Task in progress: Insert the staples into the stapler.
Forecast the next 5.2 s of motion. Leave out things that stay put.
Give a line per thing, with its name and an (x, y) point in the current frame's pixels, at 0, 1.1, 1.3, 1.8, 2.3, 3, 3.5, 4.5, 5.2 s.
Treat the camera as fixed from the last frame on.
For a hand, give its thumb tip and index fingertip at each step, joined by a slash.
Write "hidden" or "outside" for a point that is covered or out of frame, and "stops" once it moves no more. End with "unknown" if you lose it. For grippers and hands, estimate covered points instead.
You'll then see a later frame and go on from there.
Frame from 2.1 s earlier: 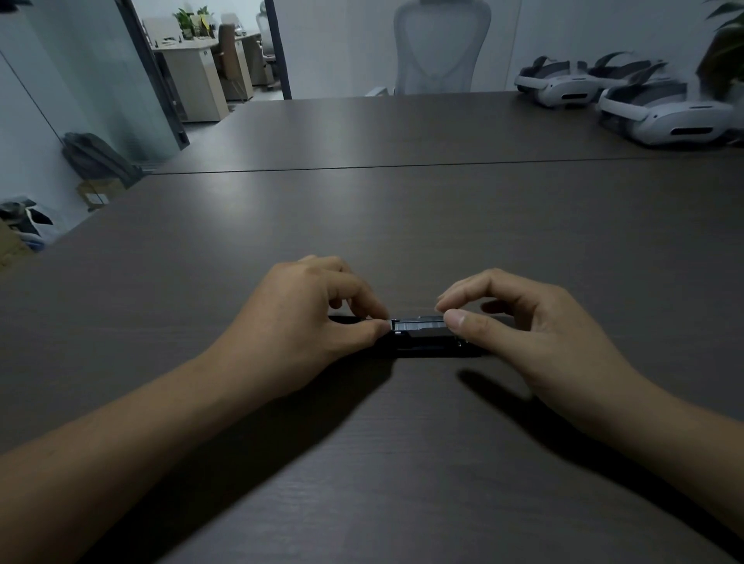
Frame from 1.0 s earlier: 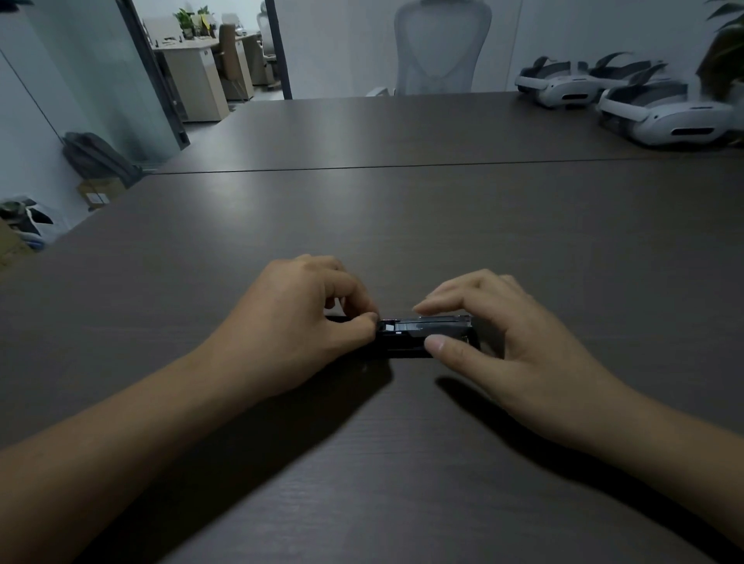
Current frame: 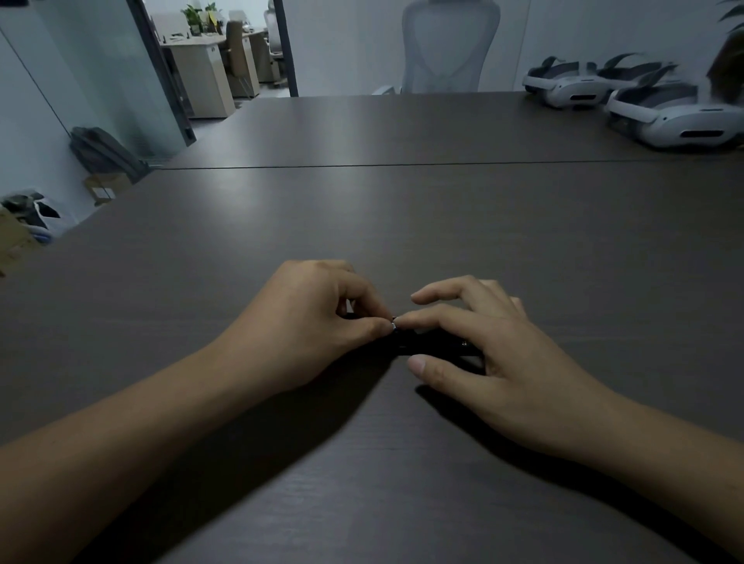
short piece of staples: hidden hidden (405, 323) (405, 323) (405, 323) (404, 329) (398, 330) (412, 307) (428, 323)
left hand: (392, 323)/(390, 319) (384, 324)/(387, 323) (373, 315)/(380, 310) (392, 322)/(401, 319) (387, 321)/(398, 323) (384, 329)/(404, 331) (388, 325)/(405, 332) (407, 296)/(409, 293) (420, 316)/(422, 305)
right hand: (415, 362)/(394, 326) (414, 356)/(402, 328) (424, 344)/(420, 321) (433, 340)/(428, 323) (433, 342)/(429, 322) (434, 345)/(425, 331) (436, 344)/(431, 332) (436, 335)/(434, 309) (434, 333)/(439, 326)

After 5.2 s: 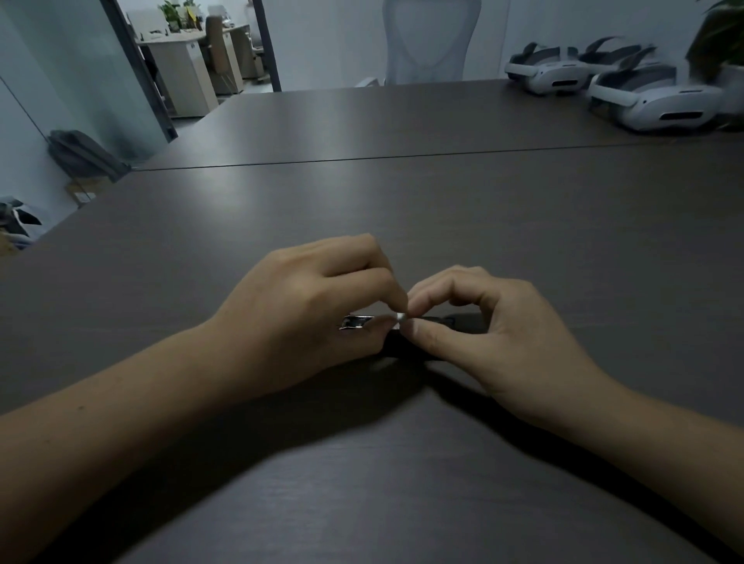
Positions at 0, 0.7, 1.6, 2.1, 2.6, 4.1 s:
short piece of staples: (401, 317) (402, 311) (393, 310) (368, 318) stops
left hand: (392, 311)/(394, 300) (390, 317)/(393, 310) (385, 318)/(383, 305) (363, 321)/(364, 308) (366, 324)/(367, 310) (342, 344)/(357, 327)
right hand: (407, 327)/(412, 320) (407, 329)/(412, 314) (408, 323)/(407, 305) (409, 344)/(413, 315) (416, 343)/(412, 322) (413, 347)/(411, 326)

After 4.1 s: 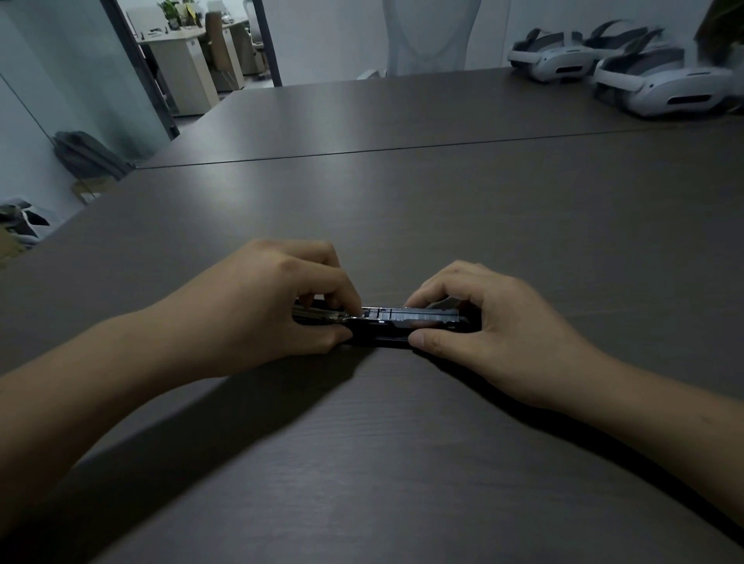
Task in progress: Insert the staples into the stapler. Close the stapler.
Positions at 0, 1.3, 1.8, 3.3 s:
black stapler: (387, 329) (343, 329) (357, 327) (403, 327)
left hand: (345, 335)/(360, 318) (245, 341)/(254, 308) (258, 290)/(254, 264) (358, 361)/(346, 315)
right hand: (416, 337)/(414, 316) (438, 352)/(441, 323) (438, 349)/(444, 321) (445, 359)/(464, 311)

